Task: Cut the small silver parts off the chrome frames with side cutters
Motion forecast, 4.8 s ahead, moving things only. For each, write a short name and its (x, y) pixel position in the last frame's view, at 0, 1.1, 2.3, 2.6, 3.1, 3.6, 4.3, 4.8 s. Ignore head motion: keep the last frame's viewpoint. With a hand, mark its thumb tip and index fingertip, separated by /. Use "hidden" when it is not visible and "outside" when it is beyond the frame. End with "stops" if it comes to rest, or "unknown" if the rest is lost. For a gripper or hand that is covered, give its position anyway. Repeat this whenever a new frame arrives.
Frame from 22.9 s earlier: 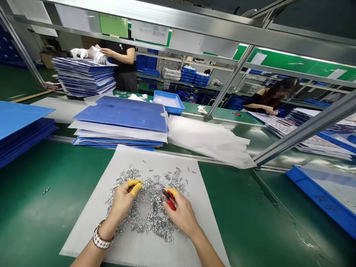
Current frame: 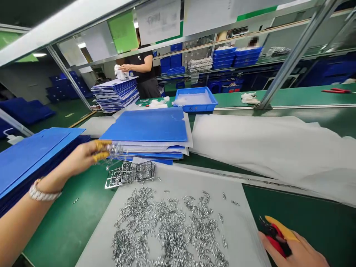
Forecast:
red-handled side cutters: (274, 237) outside (221, 251) (233, 213) (248, 227) (241, 228) (202, 226) (177, 203)
stack of chrome frames: (115, 151) (170, 177) stops
single chrome frame: hidden hidden hidden hidden (127, 173) (116, 168) (167, 219) (152, 209)
left hand: (107, 154)/(110, 148) (168, 189)/(168, 184) (133, 259)/(145, 264) (117, 199)/(121, 186) (124, 179)/(133, 164) (115, 169)/(113, 155) (161, 222)/(155, 195) (138, 188)/(158, 189)
right hand: (258, 229)/(266, 233) outside/(276, 248) (214, 253)/(212, 229) (226, 216)/(227, 200) (236, 221)/(240, 211) (229, 225)/(232, 211) (187, 221)/(191, 219) (168, 206)/(168, 202)

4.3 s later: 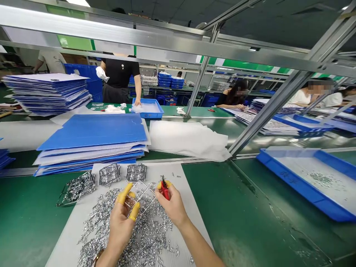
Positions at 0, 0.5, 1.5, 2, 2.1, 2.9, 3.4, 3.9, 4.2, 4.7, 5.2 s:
red-handled side cutters: (165, 190) (146, 186) (134, 190) (133, 189) (132, 190) (124, 196) (125, 196) (125, 197) (133, 199) (126, 204) (126, 203)
single chrome frame: (141, 197) (128, 197) (124, 198) (122, 199) (122, 198) (119, 202) (119, 200) (121, 194) (119, 197) stops
left hand: (137, 203)/(129, 185) (113, 183)/(131, 179) (114, 186)/(124, 183) (112, 187)/(124, 181) (112, 187)/(124, 181) (104, 189)/(122, 182) (105, 187)/(124, 181) (107, 188)/(123, 183) (102, 185)/(121, 177) (99, 186)/(120, 176) (97, 187)/(120, 176)
right hand: (156, 191)/(158, 190) (140, 190)/(140, 188) (133, 190)/(138, 188) (132, 190)/(137, 187) (132, 190)/(137, 187) (124, 198)/(129, 191) (125, 197)/(131, 191) (125, 198)/(130, 192) (131, 200)/(135, 193) (126, 205)/(132, 196) (126, 205)/(132, 196)

